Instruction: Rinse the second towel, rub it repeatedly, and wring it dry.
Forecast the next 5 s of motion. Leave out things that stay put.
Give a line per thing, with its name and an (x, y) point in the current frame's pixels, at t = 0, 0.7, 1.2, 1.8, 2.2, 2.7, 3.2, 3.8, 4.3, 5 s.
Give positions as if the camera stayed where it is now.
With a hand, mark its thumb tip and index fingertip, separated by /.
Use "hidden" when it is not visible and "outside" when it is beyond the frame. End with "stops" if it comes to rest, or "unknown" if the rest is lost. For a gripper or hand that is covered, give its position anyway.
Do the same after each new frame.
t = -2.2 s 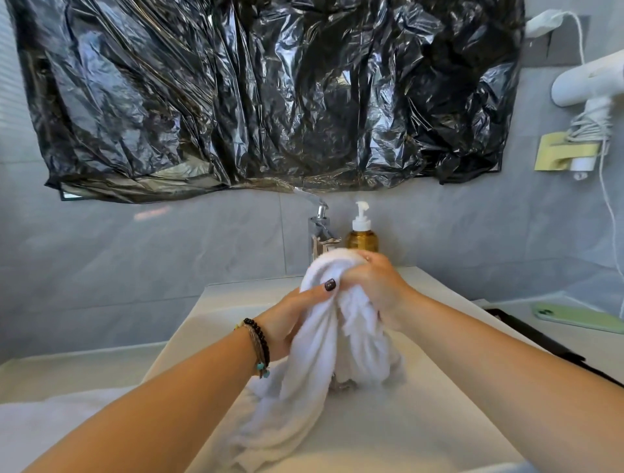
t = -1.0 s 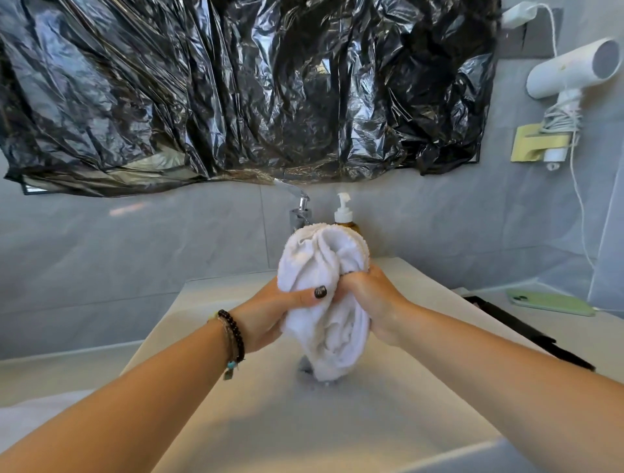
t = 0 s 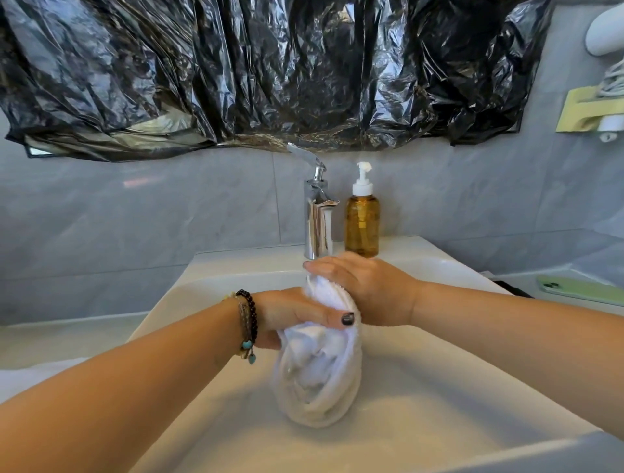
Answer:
white towel: (322, 346) (324, 326) (320, 290) (318, 277) (319, 280) (300, 255) (311, 247) (325, 268) (301, 275) (310, 328)
left hand: (359, 335)/(356, 328) (345, 297)/(335, 295) (341, 258)/(324, 275) (329, 261)/(315, 254) (333, 263)/(324, 254) (300, 236)/(298, 232) (304, 237)/(322, 239) (328, 252)/(315, 256) (309, 266)/(326, 262) (338, 323)/(326, 311)
right hand: (327, 302)/(306, 260) (339, 288)/(310, 261) (303, 364)/(345, 259) (294, 299)/(317, 281) (303, 315)/(302, 306) (303, 301)/(339, 253) (332, 284)/(330, 257) (306, 315)/(301, 290) (328, 293)/(319, 304) (289, 270)/(307, 251)

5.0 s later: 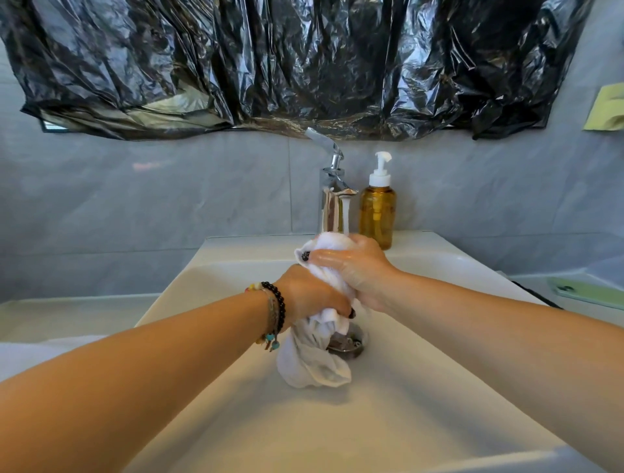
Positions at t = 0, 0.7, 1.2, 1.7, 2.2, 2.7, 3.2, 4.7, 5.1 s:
white towel: (322, 317) (341, 305) (357, 261) (341, 265) (301, 273) (346, 269) (363, 273) (320, 272) (352, 278)
left hand: (350, 314)/(338, 301) (370, 282)/(352, 274) (358, 238)/(351, 248) (327, 221)/(339, 245) (307, 228)/(314, 249) (341, 224)/(345, 254) (341, 258)/(354, 257) (331, 220)/(336, 239) (374, 251)/(367, 256)
right hand: (303, 257)/(321, 240) (338, 221)/(346, 230) (358, 215)/(343, 242) (341, 228)/(336, 235) (333, 233)/(320, 223) (336, 231)/(344, 241) (375, 227)/(372, 242) (322, 221)/(308, 228) (397, 206)/(387, 213)

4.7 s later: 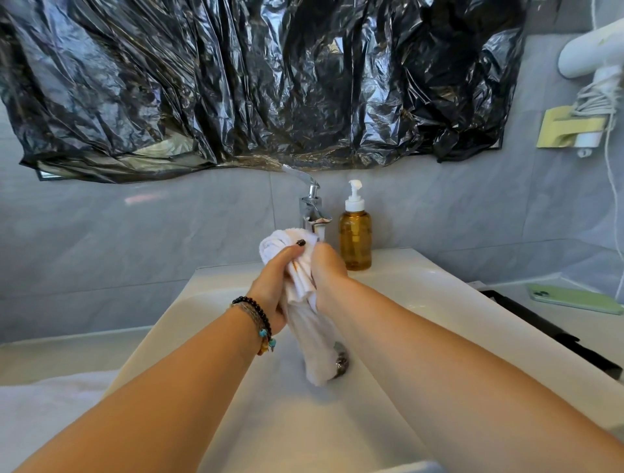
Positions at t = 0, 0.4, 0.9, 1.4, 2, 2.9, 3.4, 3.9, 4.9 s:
white towel: (303, 295) (332, 299) (333, 307) (307, 308) (313, 360) (304, 292) (313, 265) (313, 263) (243, 249)
chrome faucet lever: (300, 176) (300, 176) (295, 173) (292, 187) stops
left hand: (309, 247)/(316, 264) (348, 273)/(346, 277) (339, 270)/(350, 281) (328, 280)/(335, 287) (359, 355)/(350, 336) (329, 259)/(315, 261) (327, 249)/(317, 251) (322, 253)/(311, 233) (274, 239)/(282, 244)
right hand: (303, 247)/(290, 255) (370, 230)/(360, 237) (288, 174)/(286, 178) (366, 254)/(317, 220) (338, 301)/(323, 286) (337, 254)/(321, 190) unknown

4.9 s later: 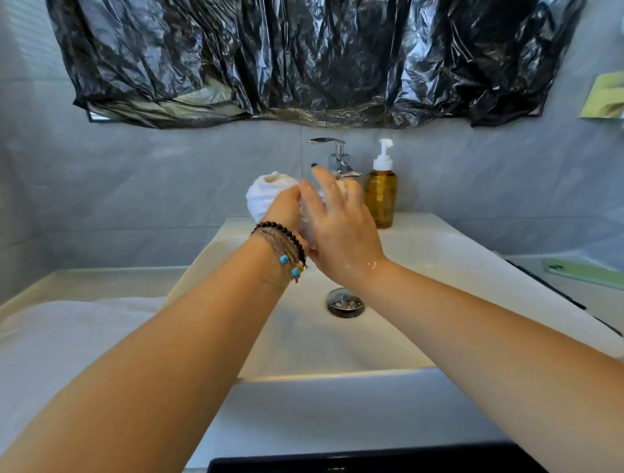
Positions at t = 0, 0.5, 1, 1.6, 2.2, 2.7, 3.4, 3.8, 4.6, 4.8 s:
white towel: (278, 195) (296, 177) (327, 202) (334, 209) (343, 241) (353, 282) (338, 256) (328, 265) (325, 261) (339, 253)
chrome faucet lever: (326, 140) (326, 140) (326, 140) (326, 140) (326, 140) (326, 140) (326, 140) (321, 141) (335, 129) (335, 129)
left hand: (308, 188)/(314, 193) (312, 188)/(301, 179) (342, 215)/(332, 200) (345, 222)/(341, 198) (377, 241)/(382, 222) (372, 260)/(361, 242) (362, 243)/(347, 233) (347, 241)/(323, 242) (340, 242)/(328, 246) (347, 235)/(345, 237)
right hand: (318, 248)/(316, 186) (290, 234)/(296, 229) (315, 274)/(318, 268) (317, 281)/(322, 269) (308, 171)/(305, 157) (334, 204)/(340, 214) (329, 142)/(336, 157) (312, 134)/(314, 130) (343, 209)/(329, 208) (330, 192)/(329, 215)

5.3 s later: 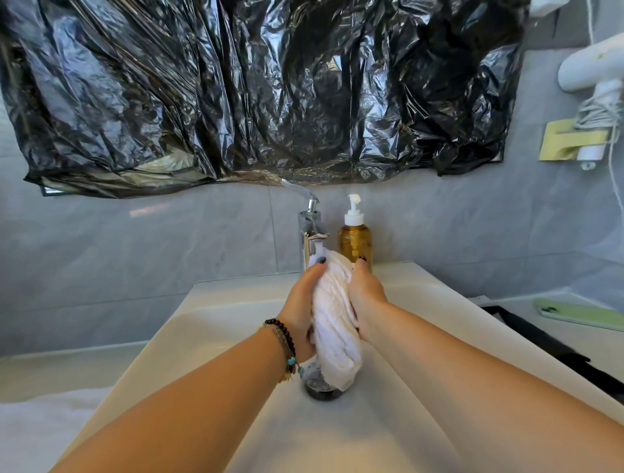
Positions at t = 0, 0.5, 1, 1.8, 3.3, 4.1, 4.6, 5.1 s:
white towel: (334, 317) (305, 325) (307, 317) (319, 317) (302, 384) (310, 336) (290, 267) (276, 247)
left hand: (332, 264)/(352, 290) (292, 256)/(295, 287) (328, 286)/(328, 300) (329, 313)/(346, 304) (340, 394)/(340, 370) (345, 307)/(328, 303) (307, 250)/(292, 246) (302, 258)/(283, 242)
right hand: (355, 256)/(336, 280) (289, 276)/(306, 272) (334, 259)/(320, 257) (375, 225)/(367, 234) (348, 324)/(308, 309) (321, 274)/(317, 275) (309, 265)/(275, 283) (277, 318)/(284, 304)

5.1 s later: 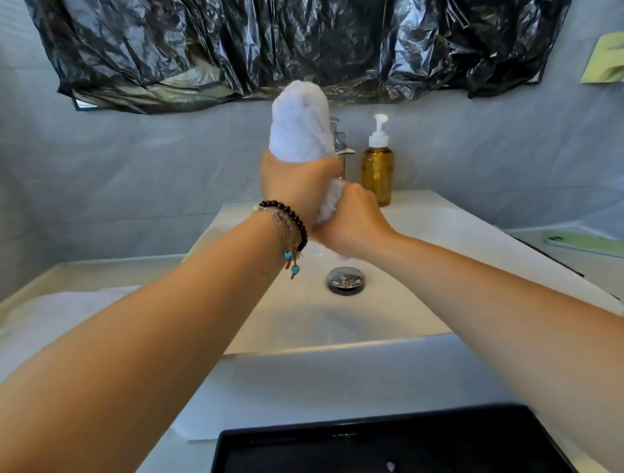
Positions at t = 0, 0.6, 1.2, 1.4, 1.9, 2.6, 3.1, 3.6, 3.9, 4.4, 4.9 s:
white towel: (310, 156) (317, 175) (268, 191) (265, 179) (301, 181) (311, 193) (271, 196) (315, 169) (353, 176) (369, 161) (516, 57)
left hand: (335, 166)/(318, 150) (328, 188)/(320, 164) (271, 177)/(260, 179) (287, 184)/(282, 189) (312, 191)/(302, 168) (322, 205)/(312, 189) (293, 185)/(285, 174) (253, 110)/(299, 132) (312, 104)/(315, 96) (238, 68)/(254, 82) (357, 54)/(368, 78)
right hand: (308, 222)/(314, 212) (293, 239)/(303, 246) (317, 243)/(321, 187) (325, 251)/(300, 179) (296, 244)/(301, 245) (294, 267)/(296, 255) (342, 255)/(346, 252) (308, 144)/(306, 167) (338, 91)/(301, 129) (403, 117)/(380, 149) outside

